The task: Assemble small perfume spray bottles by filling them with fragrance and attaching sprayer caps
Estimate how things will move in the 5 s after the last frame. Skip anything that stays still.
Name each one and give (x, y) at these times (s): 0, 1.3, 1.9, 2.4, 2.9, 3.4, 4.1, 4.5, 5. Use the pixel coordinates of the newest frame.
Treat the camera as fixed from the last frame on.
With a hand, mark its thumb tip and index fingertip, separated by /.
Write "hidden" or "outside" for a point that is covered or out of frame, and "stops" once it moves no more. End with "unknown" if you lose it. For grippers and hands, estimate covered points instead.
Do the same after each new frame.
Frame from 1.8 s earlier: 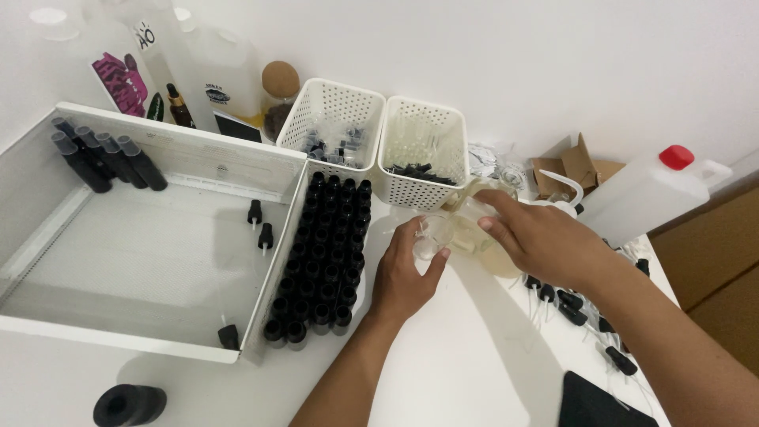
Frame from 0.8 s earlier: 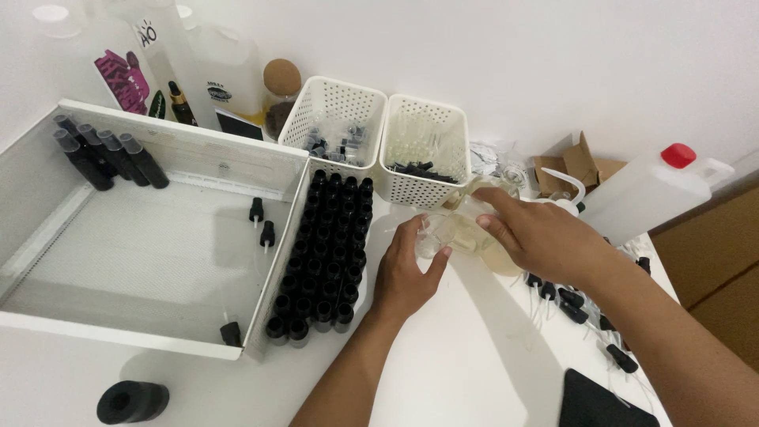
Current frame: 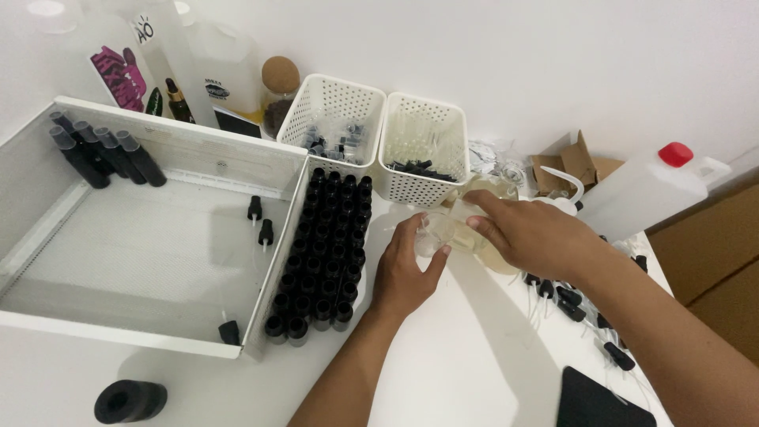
small glass beaker: (432, 234) (419, 227) (413, 233) (418, 233) (464, 240) (494, 220) (492, 222) (476, 231) (489, 243)
clear plastic measuring cylinder: (467, 212) (460, 216) (452, 193) (443, 199) stops
small black bottle: (298, 331) (298, 331) (298, 331) (298, 331) (298, 331) (296, 330) (294, 328) (320, 365) (394, 218)
left hand: (446, 247)/(424, 213) (435, 241)/(412, 208) (427, 247)/(403, 214) (435, 245)/(408, 213) (469, 272)/(441, 214) (364, 310)/(359, 302) (288, 341)/(289, 333) (313, 380)/(306, 374) (405, 213)/(401, 191)
right hand: (475, 217)/(470, 204) (458, 225)/(455, 202) (453, 188)/(469, 161) (478, 193)/(499, 171) (453, 253)/(467, 223) (482, 236)/(493, 207) (480, 238)/(491, 206) (468, 249)/(478, 211) (481, 264)/(492, 224)

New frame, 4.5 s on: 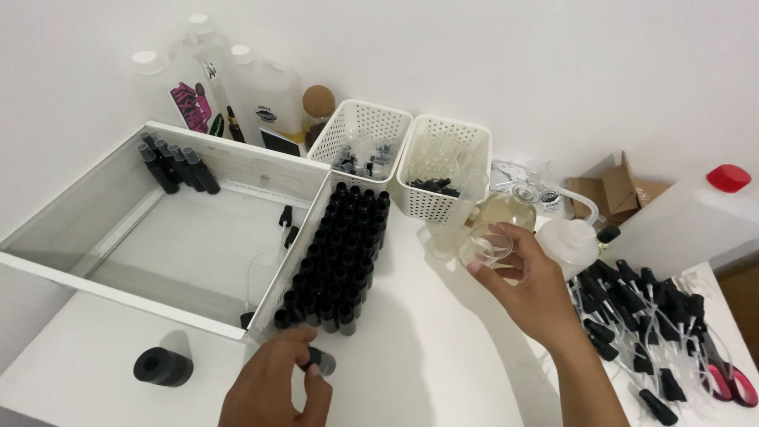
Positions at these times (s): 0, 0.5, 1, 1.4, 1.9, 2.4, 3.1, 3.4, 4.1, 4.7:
small glass beaker: (486, 249) (498, 262) (524, 244) (511, 228) (492, 191) (472, 135) (448, 139) (444, 136) (438, 137) (437, 136)
small black bottle: (318, 361) (388, 227) (422, 175) (414, 168) (404, 164) (412, 166) stops
left hand: (310, 373)/(304, 366) (392, 221)/(397, 202) (430, 174)/(427, 154) (417, 171)/(419, 150) (399, 173)/(405, 148) (406, 177)/(412, 147) (410, 180)/(418, 153) (408, 182)/(416, 153) stops
right hand: (475, 266)/(491, 229) (487, 282)/(505, 243) (510, 264)/(532, 223) (496, 248)/(513, 211) (476, 211)/(497, 164) (467, 162)/(476, 109) (463, 162)/(453, 111) (465, 159)/(443, 111) (461, 158)/(436, 112) (462, 160)/(433, 114)

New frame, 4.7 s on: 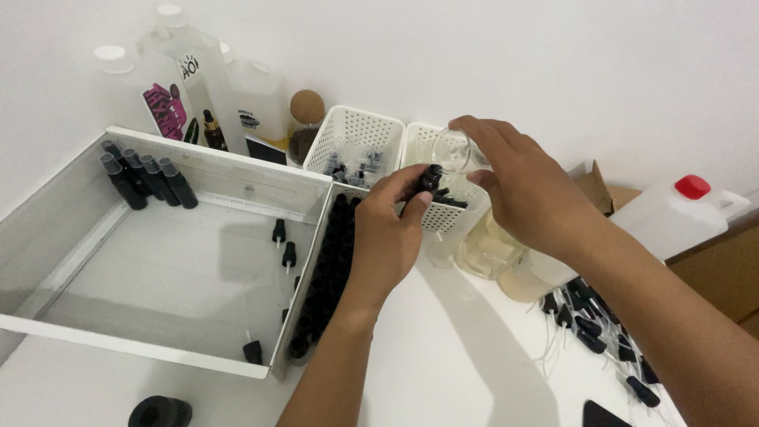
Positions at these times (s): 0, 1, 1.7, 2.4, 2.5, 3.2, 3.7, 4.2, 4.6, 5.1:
right hand: (481, 176)/(453, 130) (479, 175)/(452, 132) (484, 175)/(452, 134) (478, 172)/(445, 134) (478, 172)/(443, 135) (477, 172)/(441, 134) (485, 171)/(444, 134) (496, 175)/(451, 136) (491, 173)/(450, 133) (525, 179)/(452, 133)

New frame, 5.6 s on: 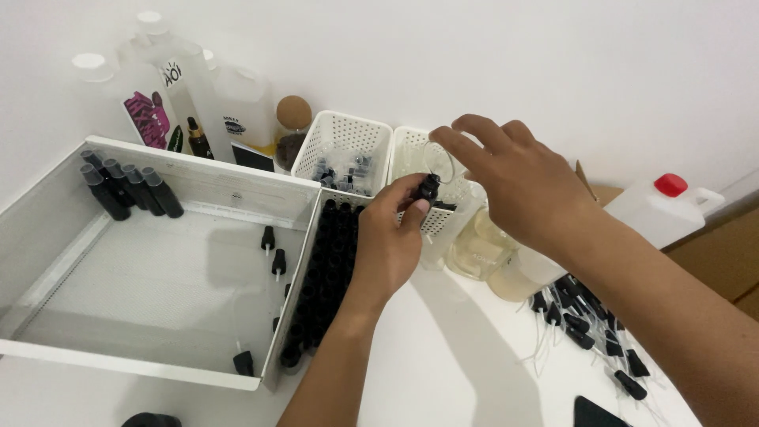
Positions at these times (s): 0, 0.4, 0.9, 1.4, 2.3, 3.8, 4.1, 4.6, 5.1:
small glass beaker: (442, 159) (434, 157) (432, 150) (444, 145) (501, 345) (516, 363) stops
black sprayer cap with dip tube: hidden hidden hidden hidden hidden (605, 229) (547, 200) (536, 190) (468, 181)
left hand: (421, 205)/(428, 178) (413, 204)/(423, 176) (407, 202)/(415, 176) (412, 205)/(422, 178) (414, 197)/(409, 171) (429, 198)/(432, 174) (432, 199)/(434, 174) (427, 195)/(432, 172) (432, 204)/(444, 180)
right hand: (525, 185)/(440, 142) (517, 172)/(429, 143) (485, 152)/(417, 149) (483, 154)/(418, 154) (489, 373)/(501, 335) (597, 235)/(641, 230) (539, 207)/(565, 192) (529, 194)/(553, 181) (467, 189)/(464, 172)

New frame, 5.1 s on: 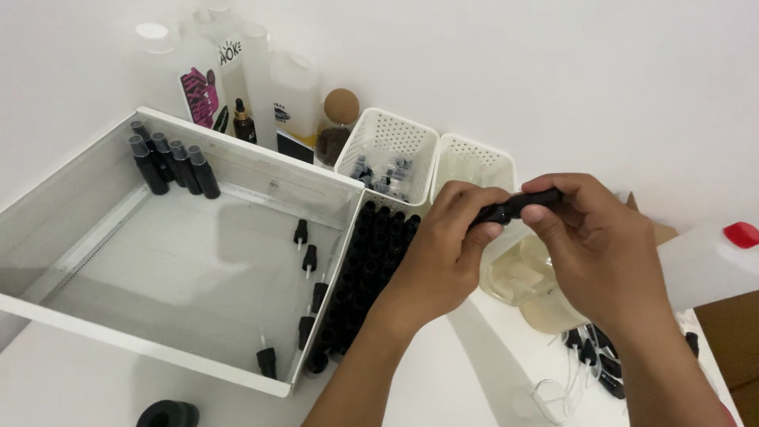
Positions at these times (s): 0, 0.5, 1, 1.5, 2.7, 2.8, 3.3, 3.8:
small black bottle: (486, 216) (495, 235) (500, 220) (510, 224) (579, 223) (571, 200) (596, 208) (599, 206)
black sprayer cap with dip tube: (534, 202) (527, 228) (540, 203) (546, 209) (606, 209) (581, 164) (607, 153) (607, 151)
left hand: (494, 222)/(509, 198) (526, 245)/(524, 220) (512, 223)/(521, 206) (519, 224)/(535, 205) (602, 238)/(589, 213) (598, 221)/(597, 188) (416, 165)/(412, 164) (370, 177)/(368, 172)
right hand: (532, 211)/(531, 192) (534, 187)/(567, 258) (522, 191)/(541, 230) (551, 219)/(527, 195) (620, 242)/(576, 192) (596, 236)/(540, 189) (611, 230)/(567, 202) (613, 228)/(572, 203)

